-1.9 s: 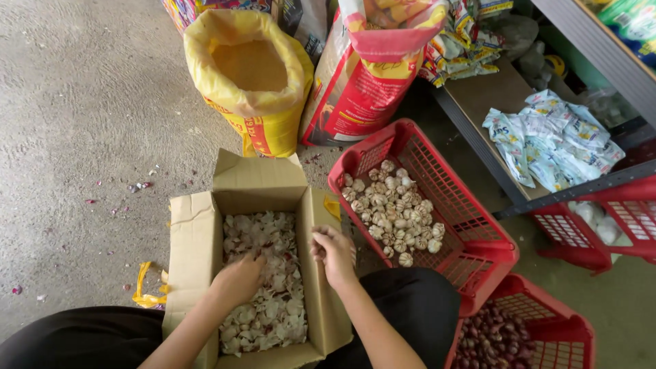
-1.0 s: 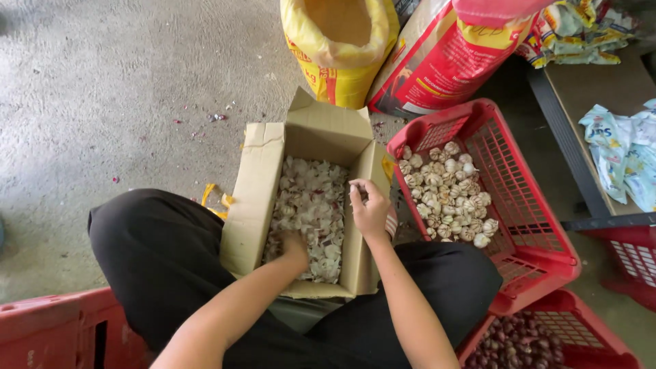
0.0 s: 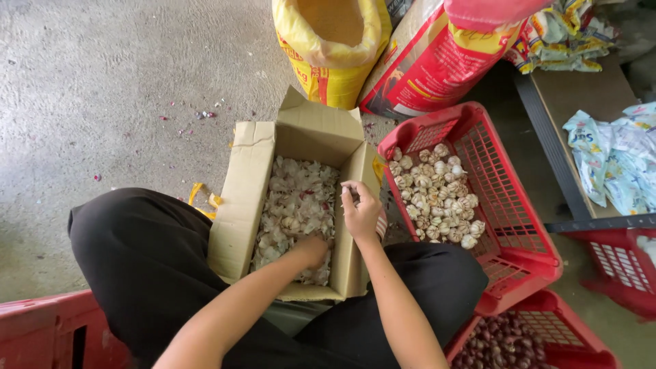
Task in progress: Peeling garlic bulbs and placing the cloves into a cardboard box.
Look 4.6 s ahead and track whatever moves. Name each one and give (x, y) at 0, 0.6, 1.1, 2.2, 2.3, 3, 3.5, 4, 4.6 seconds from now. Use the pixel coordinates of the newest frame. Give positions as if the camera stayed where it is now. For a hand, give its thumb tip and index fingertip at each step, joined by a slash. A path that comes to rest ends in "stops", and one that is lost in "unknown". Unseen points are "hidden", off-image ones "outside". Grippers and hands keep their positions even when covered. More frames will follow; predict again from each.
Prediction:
left hand: (320, 259)/(321, 248) (304, 215)/(311, 194) (313, 213)/(314, 188) (303, 202)/(311, 203) (303, 198)/(312, 203) (309, 196)/(320, 203) (308, 194)/(318, 202) (309, 201)/(316, 202) (309, 203)/(315, 200)
right hand: (346, 189)/(341, 186) (312, 207)/(323, 213) (316, 204)/(329, 225) (305, 209)/(312, 191) (301, 211)/(311, 186) (293, 210)/(301, 194) (308, 207)/(309, 189) (313, 206)/(308, 187) (311, 207)/(311, 193)

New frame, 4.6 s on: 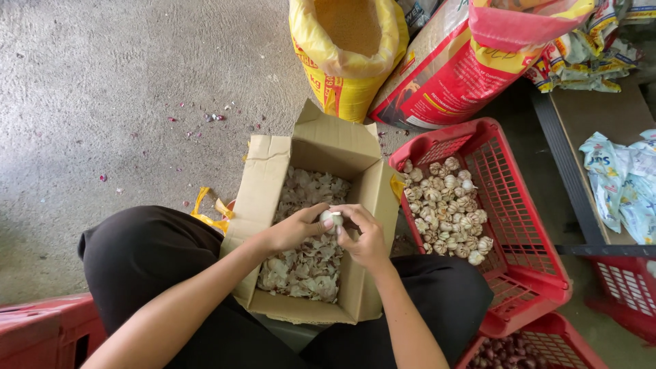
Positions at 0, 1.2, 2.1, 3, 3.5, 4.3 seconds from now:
left hand: (331, 219)/(335, 214) (334, 222)/(336, 212) (335, 212)/(344, 202) (342, 221)/(330, 203) (337, 207)/(327, 225) (334, 209)/(337, 226)
right hand: (334, 224)/(334, 209) (339, 224)/(334, 210) (353, 218)/(345, 203) (335, 226)/(342, 219) (322, 226)/(325, 251) (339, 226)/(351, 249)

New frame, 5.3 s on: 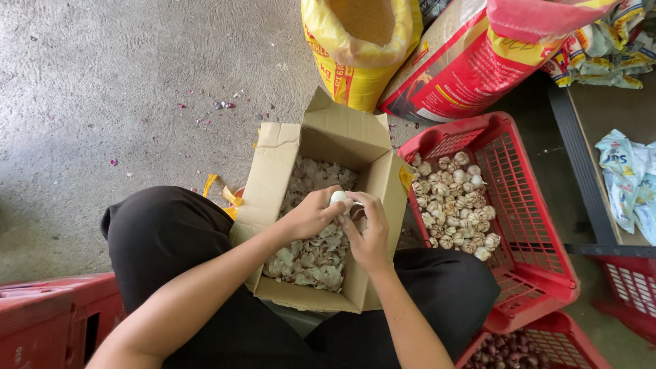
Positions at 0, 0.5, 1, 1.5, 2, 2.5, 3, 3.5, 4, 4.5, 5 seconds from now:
left hand: (345, 200)/(346, 206) (354, 216)/(354, 193) (352, 221)/(346, 200) (352, 218)/(351, 188) (353, 223)/(348, 194) (353, 209)/(351, 192) (348, 212)/(348, 180) (349, 212)/(346, 181) (349, 216)/(346, 185) (348, 218)/(342, 187) (348, 209)/(349, 182)
right hand: (338, 212)/(347, 191) (363, 206)/(362, 202) (358, 204)/(356, 202) (356, 211)/(356, 203) (357, 210)/(356, 206) (369, 208)/(370, 209) (369, 202)/(369, 191) (356, 204)/(357, 208) (359, 203)/(358, 204) (367, 202)/(358, 212) (371, 198)/(368, 213)

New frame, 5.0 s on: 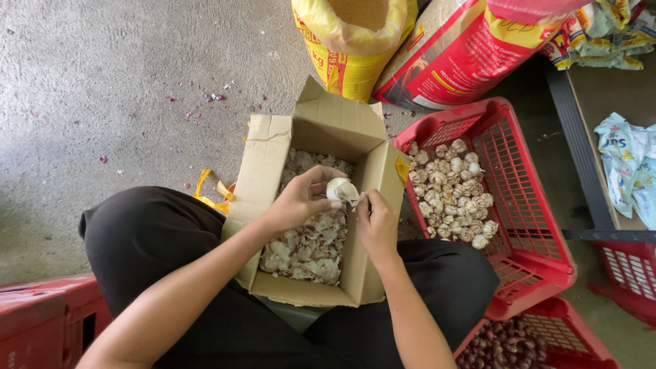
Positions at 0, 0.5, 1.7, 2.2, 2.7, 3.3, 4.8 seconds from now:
white garlic bulb: (339, 191) (338, 190) (329, 203) (325, 208) (329, 207) (328, 206) (324, 200)
left hand: (341, 204)/(341, 177) (331, 189)/(345, 179) (333, 184)/(322, 215) (332, 190)/(314, 217) (328, 189)/(327, 207) (315, 182)/(331, 212) (312, 181)/(317, 208)
right hand: (365, 193)/(362, 208) (360, 197)/(363, 205) (333, 210)/(331, 205) (335, 211)/(332, 213) (339, 207)/(338, 208) (361, 193)/(359, 195) (321, 212)/(333, 205)

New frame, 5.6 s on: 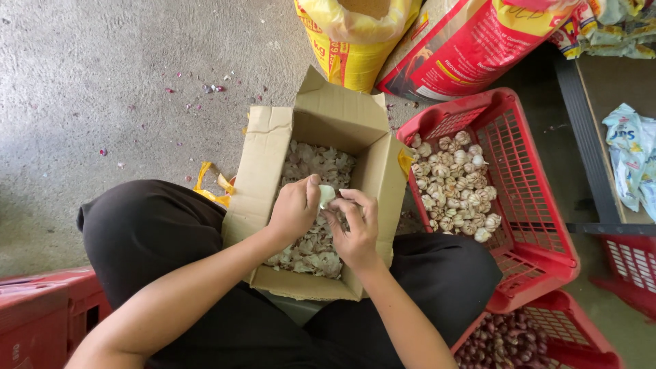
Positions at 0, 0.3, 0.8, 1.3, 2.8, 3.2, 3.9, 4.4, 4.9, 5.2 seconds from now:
white garlic bulb: (324, 196) (324, 197) (326, 199) (328, 199) (345, 192) (343, 192) (337, 193) (333, 178) (337, 185) (336, 189)
left hand: (310, 177)/(314, 197) (317, 178)/(310, 202) (317, 173)/(326, 205) (323, 172)/(331, 205) (344, 200)/(356, 178) (339, 196)/(349, 183) (348, 193)/(342, 192) (337, 169)/(334, 179) (341, 184)/(335, 181) (342, 188)/(332, 187)
right hand: (321, 207)/(331, 203) (320, 206)/(331, 207) (327, 209)/(336, 210) (339, 209)/(348, 211) (383, 185)/(383, 184) (352, 202)/(350, 190) (347, 200)/(350, 202) (342, 204)/(343, 205) (340, 204)/(351, 194) (334, 208)/(345, 224)

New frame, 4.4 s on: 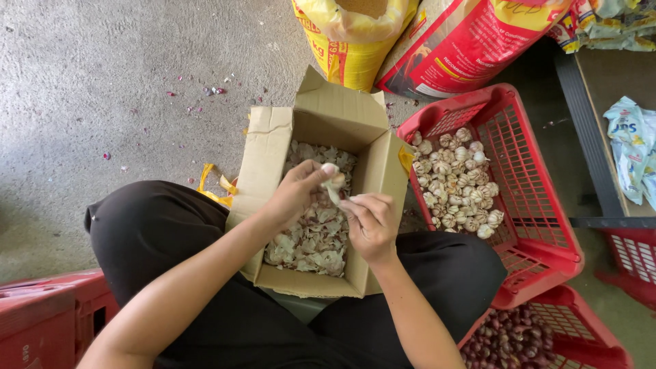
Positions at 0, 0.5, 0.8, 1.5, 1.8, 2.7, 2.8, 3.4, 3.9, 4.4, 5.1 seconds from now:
white garlic bulb: (331, 175) (335, 182) (335, 186) (336, 182) (341, 188) (327, 187) (324, 183) (333, 182) (337, 189) stops
left hand: (334, 165)/(332, 176) (339, 180)/(333, 178) (341, 185)/(331, 184) (341, 194)/(343, 163) (350, 201)/(356, 175) (327, 165)/(336, 188) (322, 163)/(333, 186) (335, 170)/(349, 169) (336, 184)/(349, 175) (340, 183)/(354, 176) (342, 190)/(350, 177)
right hand: (340, 200)/(341, 202) (338, 200)/(349, 190) (333, 205)/(344, 220) (356, 194)/(337, 201) (348, 194)/(345, 209) (348, 201)/(350, 223) (356, 195)/(358, 221) (348, 195)/(350, 180) (353, 190)/(349, 183) (369, 183)/(364, 179) (341, 197)/(351, 198)

